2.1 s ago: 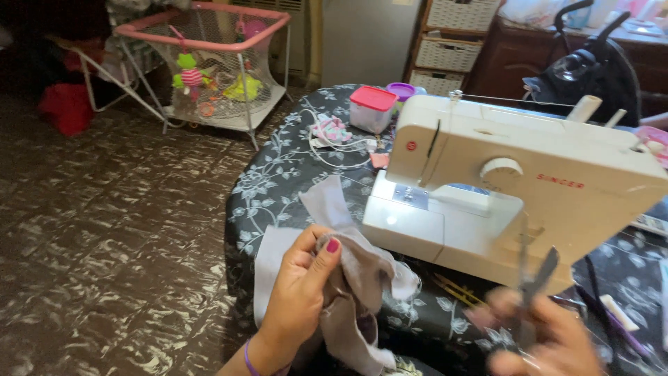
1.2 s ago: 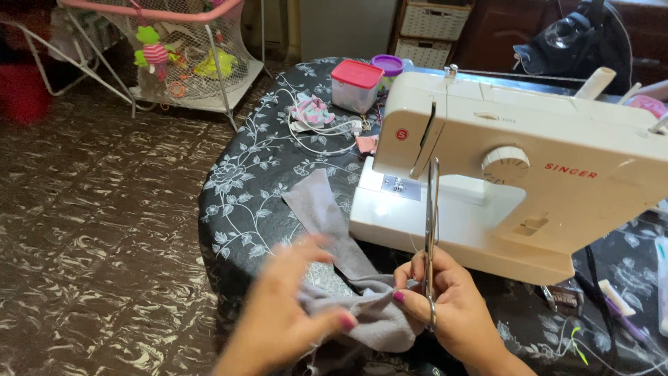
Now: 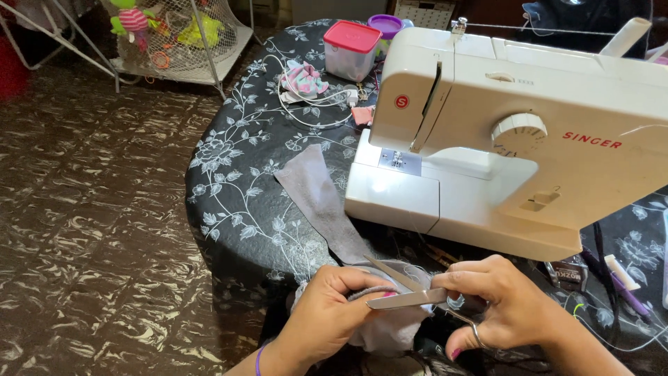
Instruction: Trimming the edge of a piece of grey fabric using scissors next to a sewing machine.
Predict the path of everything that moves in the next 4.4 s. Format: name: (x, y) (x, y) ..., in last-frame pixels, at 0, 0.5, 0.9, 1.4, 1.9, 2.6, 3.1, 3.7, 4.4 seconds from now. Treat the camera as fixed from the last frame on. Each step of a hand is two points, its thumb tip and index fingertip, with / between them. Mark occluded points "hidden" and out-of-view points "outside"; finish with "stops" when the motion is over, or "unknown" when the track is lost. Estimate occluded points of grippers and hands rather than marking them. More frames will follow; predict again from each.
metal scissors: (430, 297) (428, 302) (430, 302) (432, 304) (436, 304) (443, 298) (442, 309) (439, 315) (441, 315)
left hand: (393, 296)/(401, 295) (408, 305)/(416, 294) (406, 311)/(419, 300) (411, 311)/(420, 302) (405, 312)/(418, 306) (401, 313)/(415, 306) (409, 329)/(430, 310) (418, 330)/(418, 331) (418, 331)/(417, 327)
right hand: (451, 359)/(428, 289) (450, 361)/(429, 296) (451, 359)/(436, 301) (452, 363)/(440, 304) (453, 357)/(439, 300) (462, 327)/(463, 301) (470, 363)/(448, 306) (470, 366)/(448, 310) (470, 364)/(449, 312)

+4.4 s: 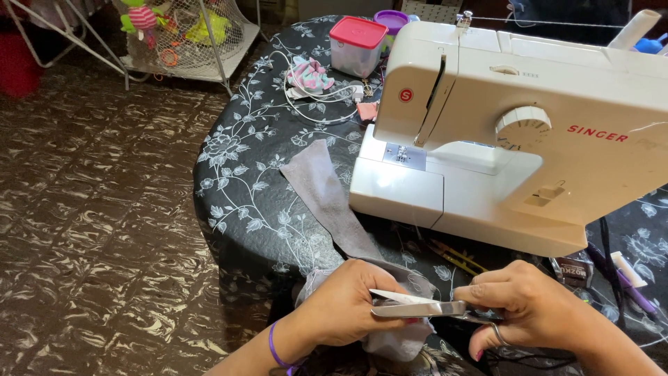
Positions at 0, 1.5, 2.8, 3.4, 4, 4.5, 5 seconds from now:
metal scissors: (444, 308) (446, 298) (428, 297) (422, 309) (427, 309) stops
left hand: (420, 323)/(419, 319) (417, 322)/(427, 312) (390, 299)/(395, 292) (393, 302)/(404, 297) (400, 299)/(410, 299) (399, 297)/(408, 296) (396, 301)/(403, 299)
right hand: (472, 356)/(452, 305) (466, 339)/(466, 304) (416, 360)/(429, 319) (425, 360)/(429, 303) (428, 354)/(438, 310) (430, 346)/(441, 310) (434, 338)/(444, 312)

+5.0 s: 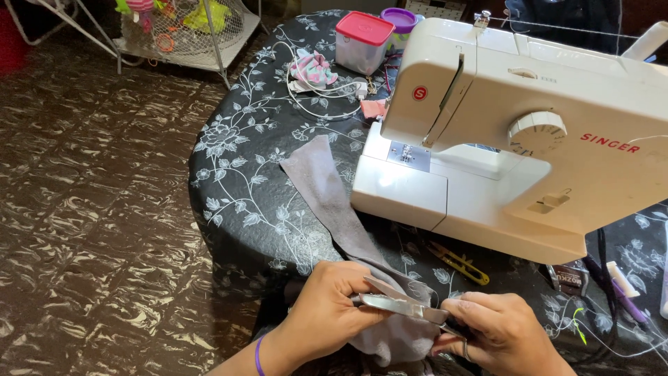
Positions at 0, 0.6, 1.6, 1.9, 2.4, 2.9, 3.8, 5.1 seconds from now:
metal scissors: (429, 313) (431, 313) (460, 277) (460, 288) (425, 309) (432, 307) stops
left hand: (401, 306)/(408, 304) (402, 309)/(408, 305) (372, 289)/(377, 287) (387, 305)/(383, 299) (380, 299)/(384, 293) (388, 311)/(390, 302) (382, 307)/(368, 299) (392, 307)/(369, 297)
right hand: (434, 343)/(445, 317) (433, 356)/(445, 310) (430, 316)/(457, 313) (430, 317)/(455, 317) (416, 371)/(430, 321) (446, 369)/(433, 304) (447, 358)/(441, 297) (443, 358)/(447, 302)

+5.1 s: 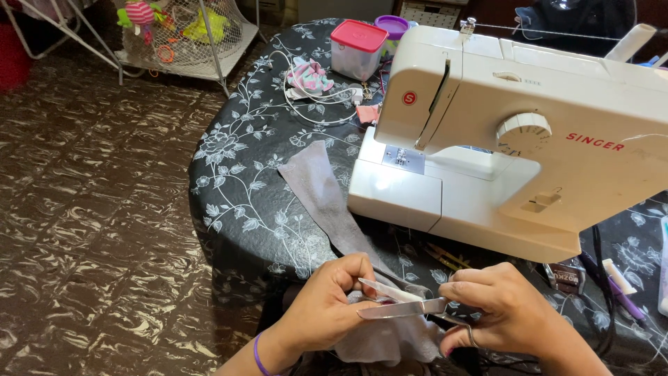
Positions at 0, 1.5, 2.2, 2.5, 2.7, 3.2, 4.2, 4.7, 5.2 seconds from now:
metal scissors: (429, 306) (431, 301) (434, 304) (433, 305) (433, 305) (434, 305) (437, 306) (439, 264) (489, 256)
left hand: (388, 306)/(366, 297) (390, 306)/(367, 281) (393, 306)/(370, 282) (394, 308)/(371, 282) (396, 308)/(372, 284) (384, 311)/(373, 284) (377, 311)/(392, 235) (400, 301)/(397, 278) (343, 271)/(357, 272)
right hand: (440, 356)/(443, 301) (442, 344)/(450, 303) (443, 344)/(453, 305) (443, 348)/(451, 304) (444, 346)/(451, 303) (445, 336)/(459, 306) (450, 329)/(464, 309) (411, 307)/(438, 304) (441, 297)/(473, 301)

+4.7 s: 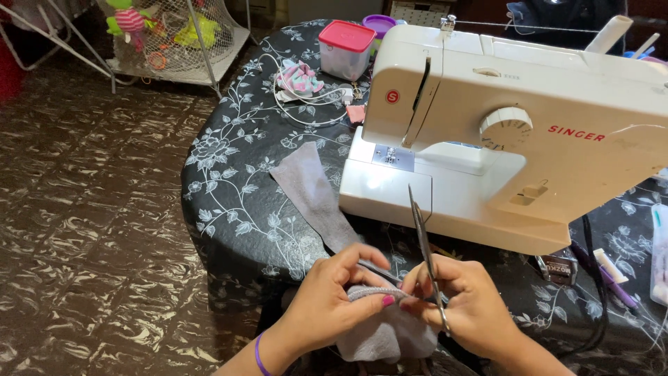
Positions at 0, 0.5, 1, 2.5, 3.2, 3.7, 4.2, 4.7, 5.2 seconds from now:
metal scissors: (429, 261) (478, 251) (449, 292) (418, 313) (420, 310) (418, 311) (419, 311) (420, 308) (419, 305)
left hand: (391, 299)/(387, 276) (333, 271)/(348, 272) (378, 292)/(352, 291) (376, 315)/(336, 309) (379, 310)/(339, 307) (383, 310)/(342, 309) stops
right hand: (403, 304)/(429, 301) (432, 294)/(464, 297) (405, 334)/(438, 331) (437, 368)/(423, 311) (431, 362)/(434, 309) (428, 363)/(434, 307) (425, 361)/(436, 308) (423, 351)/(436, 307) (422, 327)/(440, 306)

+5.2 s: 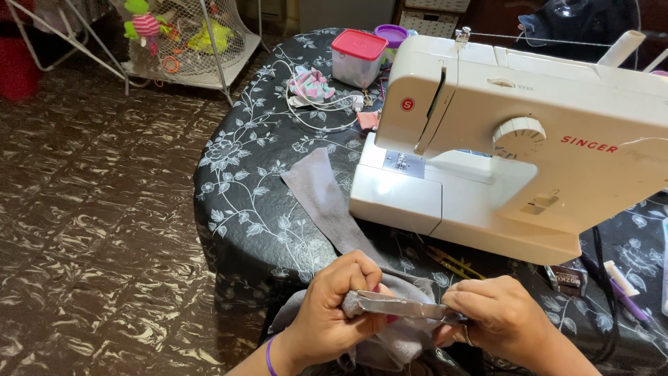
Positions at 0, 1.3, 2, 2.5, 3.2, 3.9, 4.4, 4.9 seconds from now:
metal scissors: (430, 311) (432, 302) (427, 314) (423, 313) (424, 318) (426, 318) (428, 281) (477, 264)
left hand: (393, 310)/(358, 309) (380, 304)/(378, 294) (386, 313)/(394, 310) (390, 323)/(398, 319) (396, 325)/(401, 320) (394, 327)/(401, 314) (391, 312)/(394, 308) (341, 302)/(353, 292)
right hand: (433, 333)/(451, 313) (413, 355)/(442, 339) (436, 367)/(439, 311) (434, 360)/(438, 308) (432, 362)/(440, 318) (437, 338)/(446, 315) (405, 330)/(427, 318) (435, 306)/(468, 305)

